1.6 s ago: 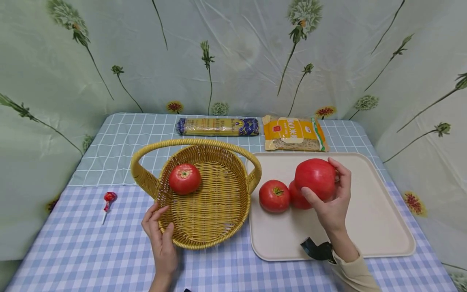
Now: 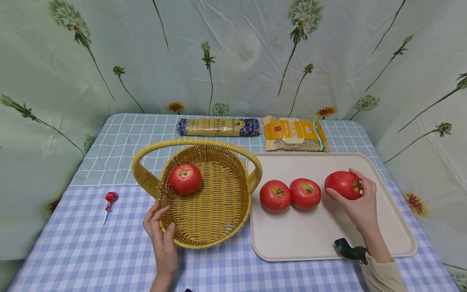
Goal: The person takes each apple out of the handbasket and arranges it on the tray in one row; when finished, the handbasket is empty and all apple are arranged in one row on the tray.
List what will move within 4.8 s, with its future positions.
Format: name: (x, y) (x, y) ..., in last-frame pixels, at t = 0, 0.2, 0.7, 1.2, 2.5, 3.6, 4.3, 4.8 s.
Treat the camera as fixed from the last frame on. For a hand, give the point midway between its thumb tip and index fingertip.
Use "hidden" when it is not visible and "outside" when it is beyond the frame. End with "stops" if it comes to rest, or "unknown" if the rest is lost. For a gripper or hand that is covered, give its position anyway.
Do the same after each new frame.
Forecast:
right hand: (341, 179) (339, 182) (333, 186) (330, 187) (337, 186) (282, 195) (221, 204) (191, 192)

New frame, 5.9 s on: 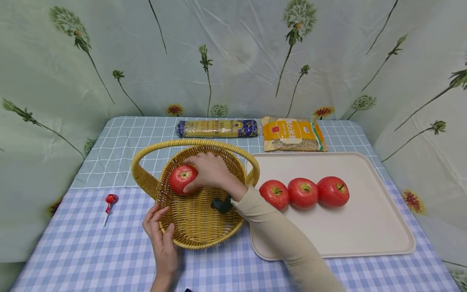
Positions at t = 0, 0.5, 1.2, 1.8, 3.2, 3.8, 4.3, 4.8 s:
red apple: (184, 179) (182, 180) (182, 181) (184, 181) (186, 183) (191, 191) (203, 200) (222, 204)
right hand: (181, 176) (178, 178) (177, 182) (179, 183) (180, 186) (183, 194) (194, 202) (213, 205)

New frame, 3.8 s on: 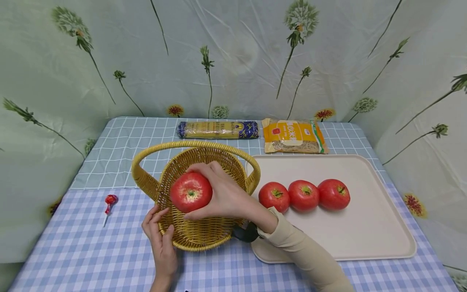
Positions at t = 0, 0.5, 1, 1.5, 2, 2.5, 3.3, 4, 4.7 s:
red apple: (191, 192) (203, 202) (222, 206) (250, 207) (282, 201) (315, 193) (356, 188) (372, 187) (370, 189)
right hand: (183, 195) (194, 203) (214, 207) (243, 207) (278, 199) (314, 190) (357, 182) (374, 183) (375, 185)

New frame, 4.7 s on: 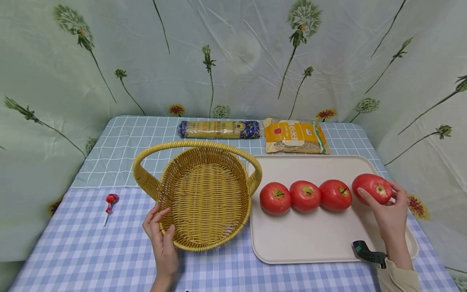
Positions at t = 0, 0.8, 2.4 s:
red apple: (372, 190) (367, 194) (363, 193)
right hand: (377, 186) (373, 190) (369, 193)

